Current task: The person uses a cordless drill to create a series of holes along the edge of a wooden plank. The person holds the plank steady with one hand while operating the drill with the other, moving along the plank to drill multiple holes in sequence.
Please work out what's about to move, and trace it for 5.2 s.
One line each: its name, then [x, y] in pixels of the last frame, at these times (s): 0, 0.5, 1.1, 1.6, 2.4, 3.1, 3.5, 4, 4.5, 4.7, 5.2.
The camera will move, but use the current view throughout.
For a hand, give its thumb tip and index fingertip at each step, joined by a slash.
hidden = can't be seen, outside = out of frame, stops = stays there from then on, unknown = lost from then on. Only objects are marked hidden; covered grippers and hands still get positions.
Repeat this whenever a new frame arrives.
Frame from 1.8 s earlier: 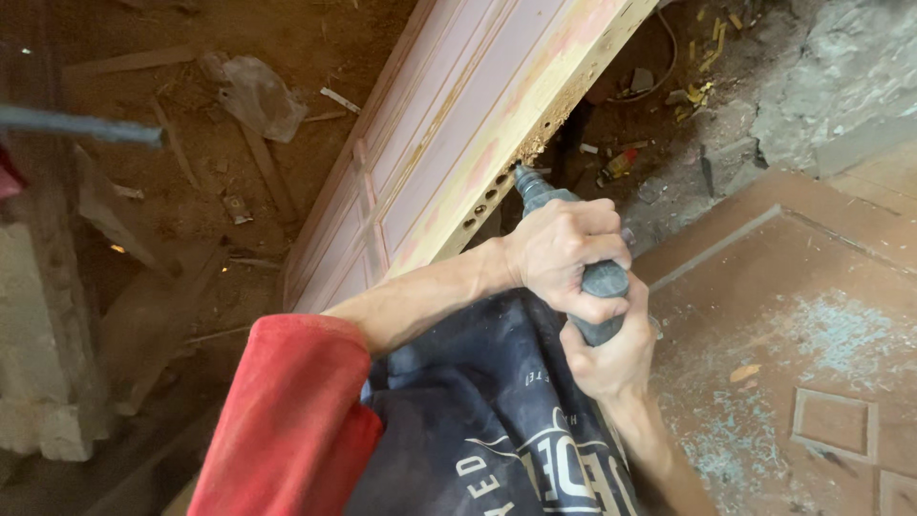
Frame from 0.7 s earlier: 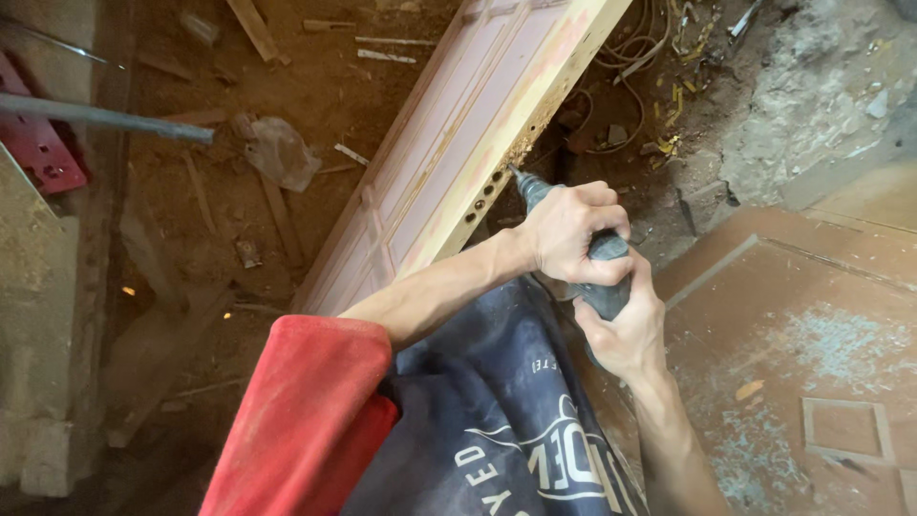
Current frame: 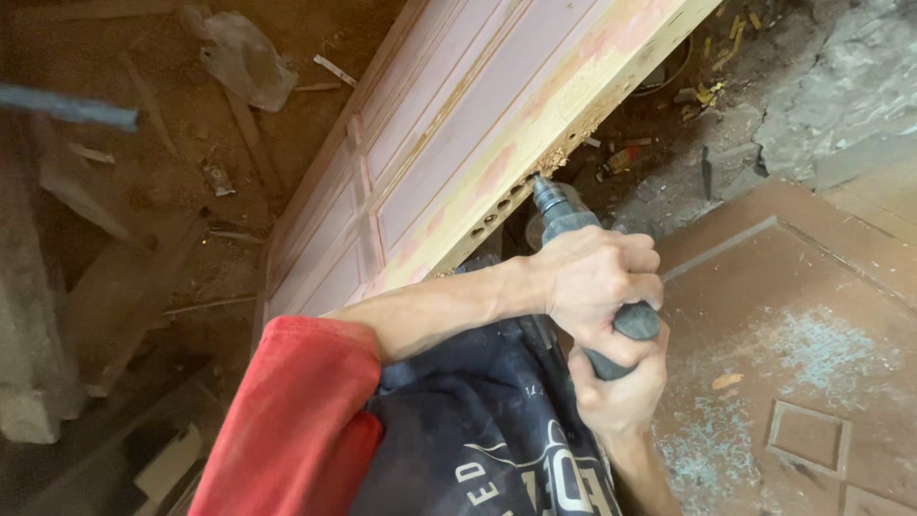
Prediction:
gray-blue electric drill: [595, 275] [598, 269] [594, 267] [634, 360] [677, 363] [674, 384] [672, 374] [667, 366] [635, 306] [629, 313] [639, 336]
left hand: [641, 345]/[634, 306] [642, 339]/[636, 302] [631, 337]/[630, 302] [691, 442]/[684, 392] [794, 366]/[753, 345] [809, 399]/[751, 371] [812, 390]/[743, 357] [792, 359]/[727, 332] [580, 231]/[562, 189] [534, 177]/[507, 139] [486, 102]/[481, 93]
right hand: [579, 346]/[624, 311] [580, 349]/[624, 309] [577, 338]/[623, 301] [620, 429]/[655, 405] [626, 384]/[610, 347] [629, 386]/[609, 360] [630, 374]/[606, 361] [626, 382]/[604, 362] [623, 370]/[597, 349] [618, 371]/[602, 337] [626, 394]/[615, 343]

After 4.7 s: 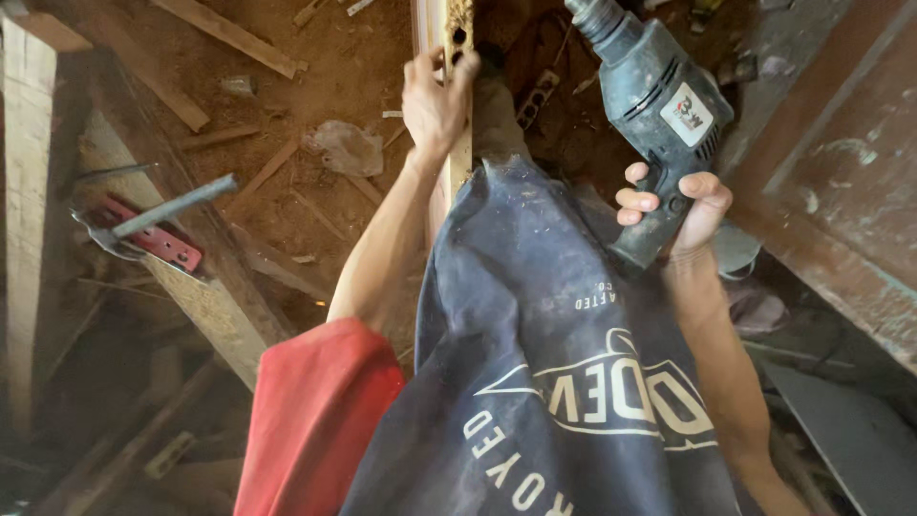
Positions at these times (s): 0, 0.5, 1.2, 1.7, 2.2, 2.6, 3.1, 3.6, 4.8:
gray-blue electric drill: [662, 112] [660, 121] [535, 111] [514, 113] [486, 105] [486, 97] [484, 91] [481, 85] [474, 90]
left hand: [470, 54]/[436, 43] [391, 27]/[398, 26] [590, 140]/[568, 73] [563, 143]/[539, 93] [528, 128]/[501, 96] [522, 126]/[495, 87] [507, 123]/[481, 82] [502, 120]/[481, 77] [501, 117]/[478, 76]
right hand: [694, 187]/[650, 161] [684, 199]/[644, 151] [583, 196]/[595, 118] [569, 190]/[585, 92] [534, 168]/[535, 77] [531, 166]/[543, 79] [532, 167]/[538, 79] [523, 156]/[532, 72] [524, 160]/[531, 69]

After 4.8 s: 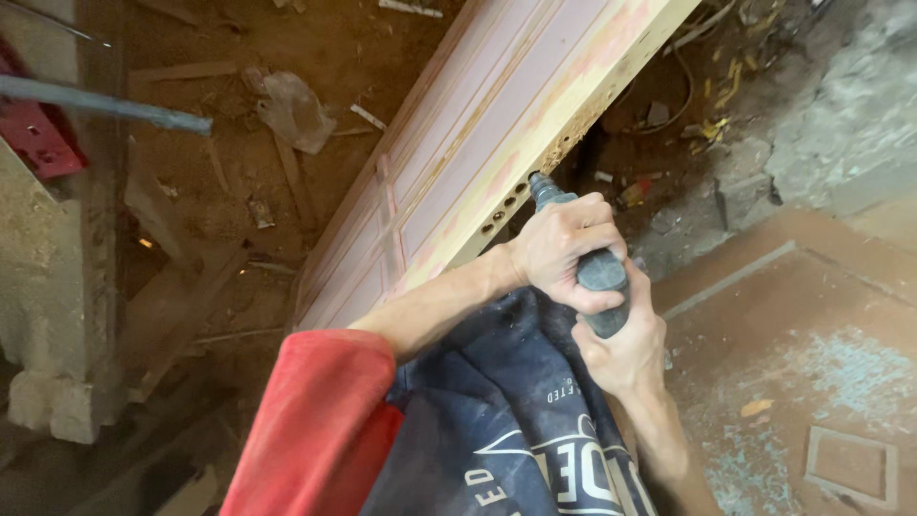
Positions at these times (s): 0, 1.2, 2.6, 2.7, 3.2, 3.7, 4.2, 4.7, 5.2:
gray-blue electric drill: [582, 247] [587, 231] [589, 237] [583, 232] [587, 252] [586, 246] [593, 257] [579, 247] [578, 227]
left hand: [616, 301]/[612, 257] [627, 288]/[620, 235] [624, 291]/[605, 246] [616, 294]/[604, 250] [629, 306]/[618, 268] [628, 305]/[616, 259] [638, 308]/[624, 267] [615, 305]/[607, 260] [612, 288]/[603, 239]
right hand: [583, 315]/[623, 254] [592, 312]/[632, 251] [587, 319]/[634, 271] [583, 316]/[626, 264] [588, 324]/[633, 264] [585, 315]/[629, 267] [594, 328]/[631, 276] [575, 316]/[617, 267] [577, 299]/[622, 248]

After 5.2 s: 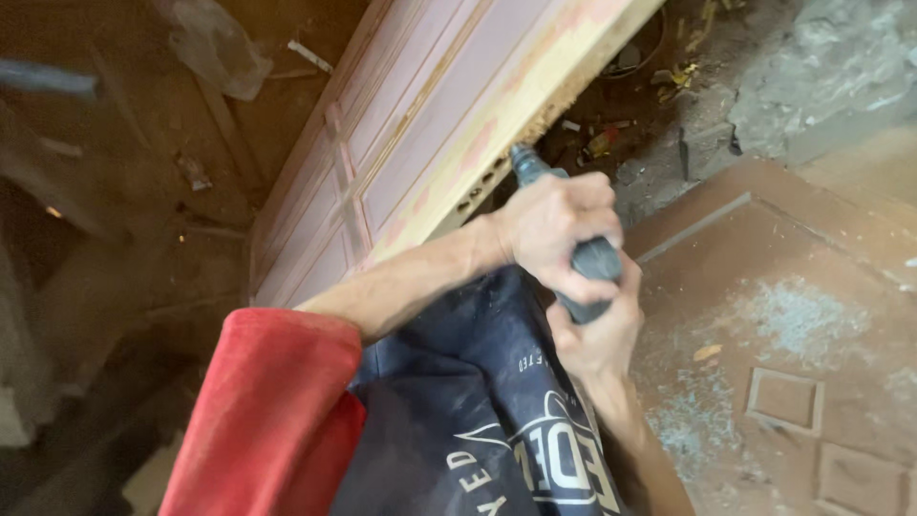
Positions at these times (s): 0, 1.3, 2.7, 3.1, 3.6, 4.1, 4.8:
gray-blue electric drill: [567, 229] [633, 346] [623, 290] [619, 292] [620, 281] [612, 279] [603, 280]
left hand: [603, 297]/[596, 246] [583, 7]/[534, 32] [605, 315]/[600, 302] [695, 375]/[691, 324] [689, 352]/[684, 314] [676, 353]/[681, 319] [655, 352]/[665, 320]
right hand: [564, 302]/[610, 250] [615, 395]/[657, 346] [615, 366]/[660, 304] [604, 360]/[629, 339] [611, 361]/[639, 343] [601, 354]/[644, 308] [597, 353]/[643, 297]

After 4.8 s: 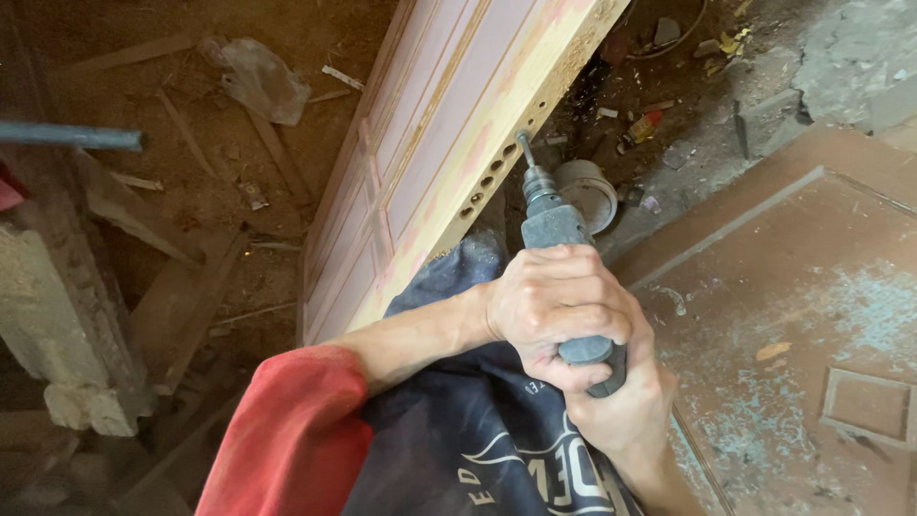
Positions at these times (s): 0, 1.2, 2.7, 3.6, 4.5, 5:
gray-blue electric drill: [567, 280] [561, 278] [571, 268] [594, 257] [586, 259] [577, 266]
left hand: [606, 362]/[617, 328] [589, 365]/[598, 330] [601, 355]/[613, 314] [638, 318]/[655, 271] [626, 325]/[641, 276] [608, 340]/[627, 294]
right hand: [574, 354]/[622, 295] [564, 349]/[611, 286] [570, 346]/[619, 280] [601, 332]/[643, 254] [595, 331]/[637, 244] [580, 333]/[625, 256]

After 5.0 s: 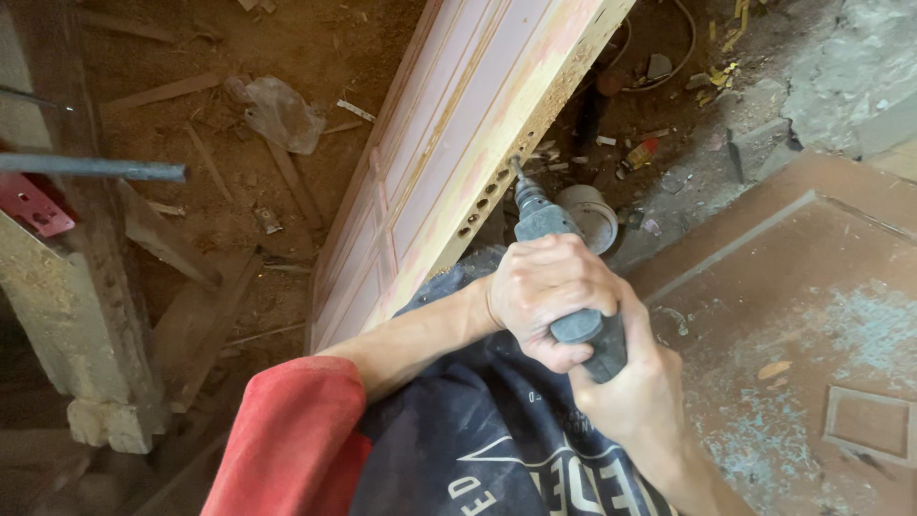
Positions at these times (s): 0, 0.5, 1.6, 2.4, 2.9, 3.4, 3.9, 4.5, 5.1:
gray-blue electric drill: [566, 277] [566, 276] [568, 271] [568, 268] [574, 265] [565, 273] [575, 273] [626, 361] [605, 357]
left hand: [594, 345]/[612, 301] [597, 345]/[611, 303] [600, 338]/[614, 295] [592, 340]/[611, 295] [610, 325]/[625, 277] [594, 338]/[612, 295] [607, 326]/[616, 286] [543, 186]/[511, 126] [496, 186]/[473, 138]
right hand: [573, 343]/[613, 267] [576, 347]/[614, 270] [579, 342]/[619, 271] [578, 338]/[617, 265] [590, 337]/[626, 253] [575, 347]/[615, 273] [594, 337]/[623, 260] [599, 426]/[640, 374] [592, 421]/[636, 368]

